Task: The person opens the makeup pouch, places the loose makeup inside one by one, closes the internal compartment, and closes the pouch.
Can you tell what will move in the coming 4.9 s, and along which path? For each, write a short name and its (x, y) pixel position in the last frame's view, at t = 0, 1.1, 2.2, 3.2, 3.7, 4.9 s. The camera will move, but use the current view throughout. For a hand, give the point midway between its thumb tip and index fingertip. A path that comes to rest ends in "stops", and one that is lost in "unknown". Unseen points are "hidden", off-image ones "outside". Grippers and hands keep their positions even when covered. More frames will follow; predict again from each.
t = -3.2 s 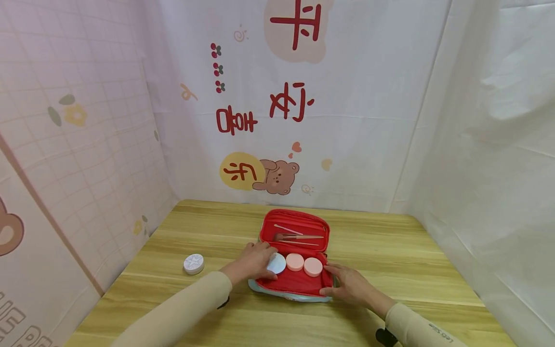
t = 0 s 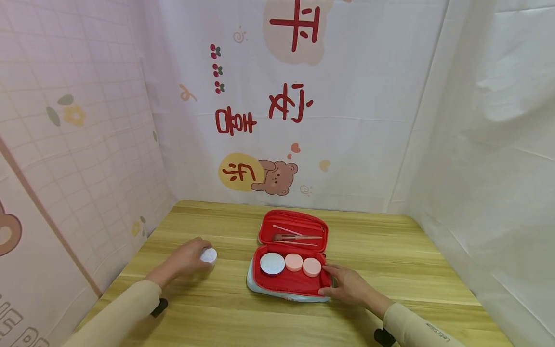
white patterned round compact: (208, 255) (263, 258) (291, 275) stops
left hand: (210, 260) (268, 263) (295, 280) (292, 275) (283, 256) (264, 231)

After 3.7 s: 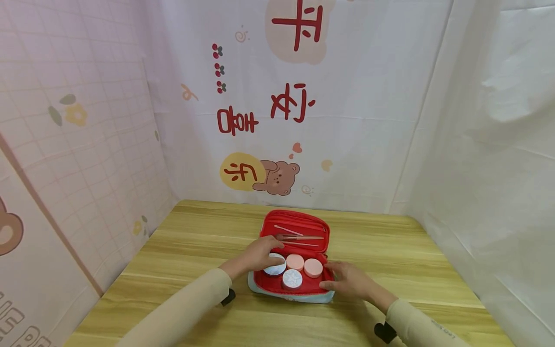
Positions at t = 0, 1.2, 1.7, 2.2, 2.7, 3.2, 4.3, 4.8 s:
left hand: (284, 257) (266, 231) (265, 239) (264, 240) (264, 233) (261, 230) (269, 220) (275, 215)
right hand: (323, 277) (323, 240) (321, 241) (321, 239) (327, 234) (327, 229) (331, 228) (332, 227)

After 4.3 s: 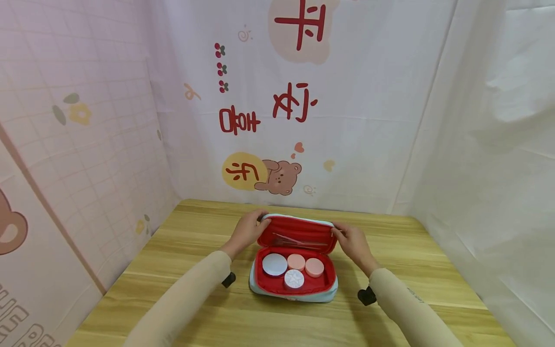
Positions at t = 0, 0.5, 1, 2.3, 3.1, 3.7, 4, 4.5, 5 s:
left hand: (270, 220) (277, 215) (302, 228) (325, 230) (326, 229) (324, 230) (325, 232) (326, 232) (322, 234)
right hand: (333, 228) (333, 227) (333, 226) (328, 218) (327, 219) (326, 219) stops

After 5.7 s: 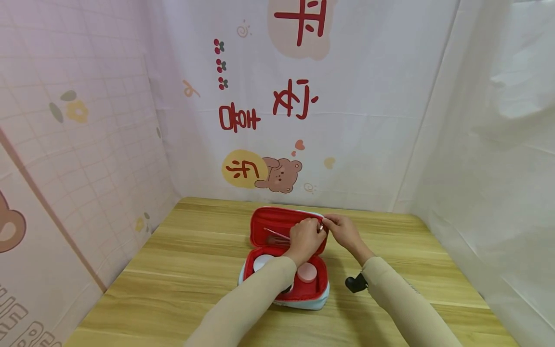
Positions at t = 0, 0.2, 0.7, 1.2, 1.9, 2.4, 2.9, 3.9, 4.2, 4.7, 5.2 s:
left hand: (321, 234) (323, 232) (321, 227) (315, 228) (303, 227) (295, 226) (283, 225) (262, 223) (256, 220) (250, 227) (253, 219)

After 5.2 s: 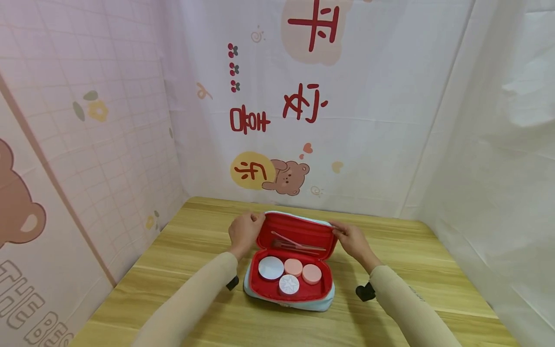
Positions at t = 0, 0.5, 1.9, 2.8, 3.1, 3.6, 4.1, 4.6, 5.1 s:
left hand: (261, 220) (263, 216) (264, 228) (262, 259) (260, 268) (274, 266) stops
right hand: (333, 228) (333, 228) (331, 241) (330, 271) (328, 285) (329, 286) (332, 270) (337, 252) (334, 248)

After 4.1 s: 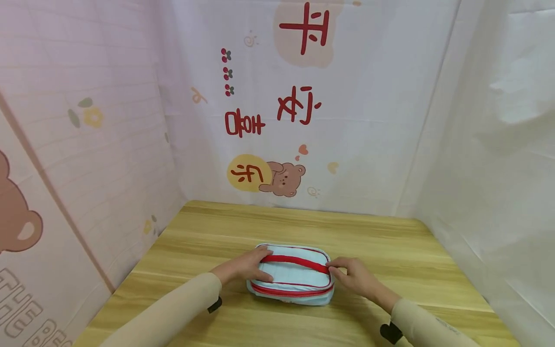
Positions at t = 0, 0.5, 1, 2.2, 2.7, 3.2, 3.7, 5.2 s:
right hand: (328, 270) (334, 252) (330, 248) (325, 263) (326, 267) (330, 268) (333, 270) (339, 308)

